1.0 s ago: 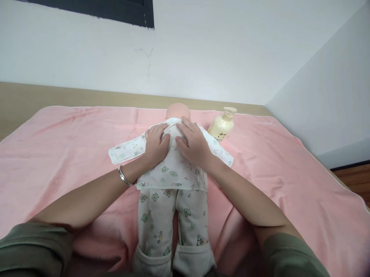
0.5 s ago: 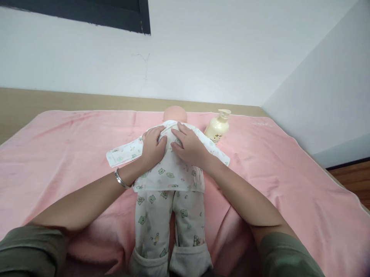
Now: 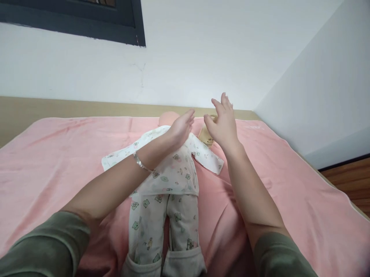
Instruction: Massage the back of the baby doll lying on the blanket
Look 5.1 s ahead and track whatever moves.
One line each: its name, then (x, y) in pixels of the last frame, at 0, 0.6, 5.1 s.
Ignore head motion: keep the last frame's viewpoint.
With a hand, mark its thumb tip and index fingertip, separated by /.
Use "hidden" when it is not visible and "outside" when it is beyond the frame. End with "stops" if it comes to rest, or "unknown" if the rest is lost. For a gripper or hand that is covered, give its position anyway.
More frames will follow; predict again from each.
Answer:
left hand: (190, 108)/(196, 110) (194, 104)/(196, 112) (149, 112)/(189, 113)
right hand: (207, 114)/(209, 98) (205, 114)/(205, 118) (94, 260)/(75, 213)

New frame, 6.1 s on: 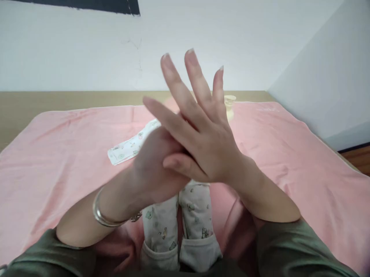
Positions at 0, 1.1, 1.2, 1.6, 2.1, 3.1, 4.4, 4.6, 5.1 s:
baby doll in white patterned pajamas: (177, 183) (178, 172) stops
left hand: (182, 111)/(205, 102) (168, 132)/(171, 121) (167, 132)/(171, 120) (167, 131)/(169, 120) (167, 132)/(170, 120) (168, 132)/(168, 120) (173, 134)/(172, 124) (173, 134)/(172, 125) (175, 136)/(176, 127)
right hand: (142, 161)/(137, 97) (172, 142)/(171, 125) (173, 142)/(163, 127) (171, 144)/(168, 128) (175, 135)/(176, 121) (174, 140)/(163, 126) (177, 131)/(176, 118) (179, 128)/(180, 116) (180, 125)/(184, 115)

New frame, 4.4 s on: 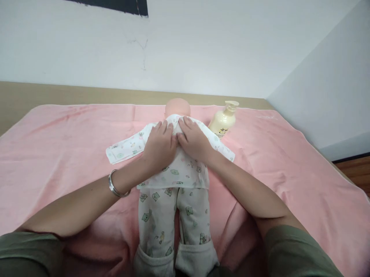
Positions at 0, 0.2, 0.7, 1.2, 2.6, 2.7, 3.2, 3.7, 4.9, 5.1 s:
left hand: (174, 136)/(174, 125) (174, 136)/(174, 126) (176, 138)/(177, 128) (176, 137)/(177, 133) (172, 130)/(172, 124) stops
right hand: (179, 133)/(178, 120) (180, 130)/(181, 118) (181, 127)/(186, 117) (181, 128)/(184, 117) (179, 134)/(181, 121) (179, 134)/(181, 121) (180, 130)/(183, 117) (179, 132)/(181, 128) (177, 134)/(178, 122) (181, 128)/(183, 120)

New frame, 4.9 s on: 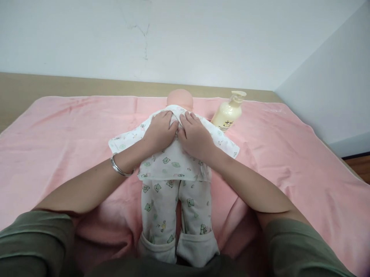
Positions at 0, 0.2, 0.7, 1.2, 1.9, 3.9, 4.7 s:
left hand: (175, 119)/(176, 123) (178, 127)/(181, 126) (177, 122)/(177, 124) (175, 119)/(175, 125) (175, 120)/(177, 128) unknown
right hand: (180, 126)/(181, 115) (184, 120)/(186, 112) (184, 124)/(179, 124) (180, 129)/(179, 121) (182, 126)/(180, 124) (197, 110)/(187, 87) (224, 87)/(220, 96)

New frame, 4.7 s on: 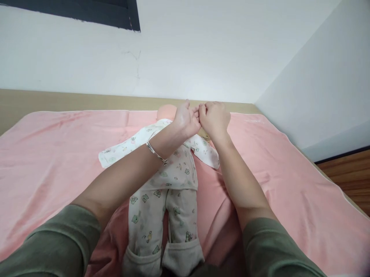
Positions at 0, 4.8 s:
right hand: (203, 103)/(202, 110) (43, 251)/(56, 177)

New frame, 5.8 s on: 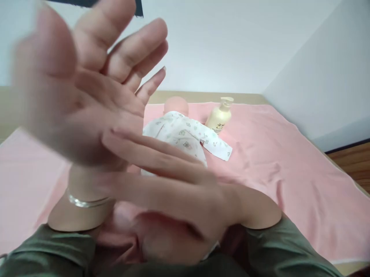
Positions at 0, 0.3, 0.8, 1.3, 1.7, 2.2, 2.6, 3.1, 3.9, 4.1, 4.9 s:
left hand: (87, 49)/(140, 14) (168, 119)/(170, 112) (167, 125)/(169, 118) (170, 124)/(172, 120) (171, 122)/(174, 120) (167, 123)/(172, 120) (166, 123)/(172, 120) (167, 124)/(171, 119) (170, 124)/(171, 124) (176, 133)/(174, 125) (176, 128)/(173, 132)
right hand: (133, 210)/(104, 165) (178, 136)/(164, 128) (180, 127)/(181, 115) (183, 124)/(179, 114) (173, 135)/(168, 118) (175, 133)/(171, 119) (170, 140)/(168, 124) (169, 143)/(172, 125) (175, 131)/(176, 122) (180, 121)/(183, 115) (180, 125)/(184, 125)

